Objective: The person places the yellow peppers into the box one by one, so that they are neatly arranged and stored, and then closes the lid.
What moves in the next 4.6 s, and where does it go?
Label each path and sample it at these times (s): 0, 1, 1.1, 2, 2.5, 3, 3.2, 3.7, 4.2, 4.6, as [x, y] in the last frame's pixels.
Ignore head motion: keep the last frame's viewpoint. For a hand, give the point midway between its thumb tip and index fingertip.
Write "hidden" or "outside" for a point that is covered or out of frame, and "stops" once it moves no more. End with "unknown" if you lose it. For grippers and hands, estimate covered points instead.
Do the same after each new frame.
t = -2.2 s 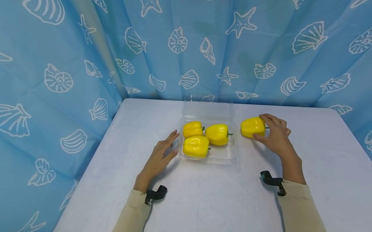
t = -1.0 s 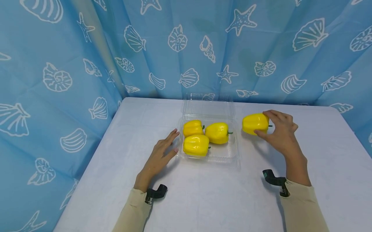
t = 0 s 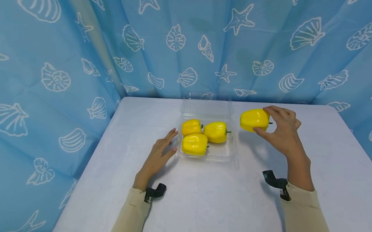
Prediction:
yellow bell pepper: [255, 121] [248, 123] [247, 124] [239, 126] [236, 128] [233, 130] [231, 132] [228, 134] [224, 137] [222, 140]
right hand: [258, 120] [253, 122] [252, 123] [244, 126] [240, 127] [238, 129] [236, 130] [234, 132] [230, 135] [228, 138]

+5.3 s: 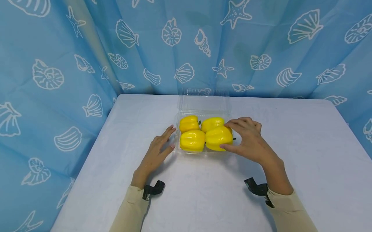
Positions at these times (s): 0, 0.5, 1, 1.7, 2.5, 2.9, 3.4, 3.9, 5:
right hand: [224, 136] [223, 136] [222, 138] [221, 139] [238, 117] [236, 114] [234, 110] [233, 106] [229, 105]

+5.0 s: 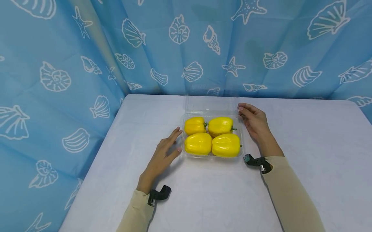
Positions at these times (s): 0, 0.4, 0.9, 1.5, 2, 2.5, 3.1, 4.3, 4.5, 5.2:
right hand: [240, 106] [240, 105] [241, 105] [243, 106] [244, 109] [244, 113] [246, 117] [247, 124] [247, 124] [248, 150]

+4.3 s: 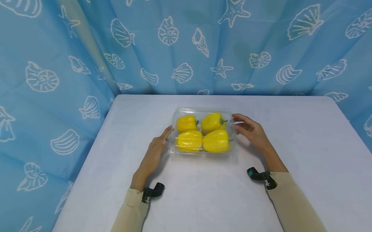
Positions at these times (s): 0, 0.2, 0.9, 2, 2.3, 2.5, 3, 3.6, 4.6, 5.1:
right hand: [235, 121] [235, 121] [236, 145] [234, 154] [234, 153] [234, 153] [234, 151] [237, 140] stops

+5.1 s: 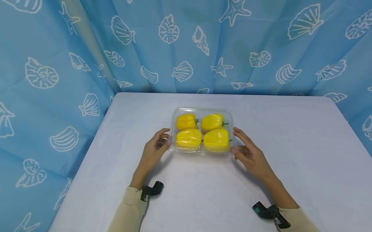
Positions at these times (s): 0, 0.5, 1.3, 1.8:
left hand: [174, 134] [174, 146] [174, 148] [175, 149]

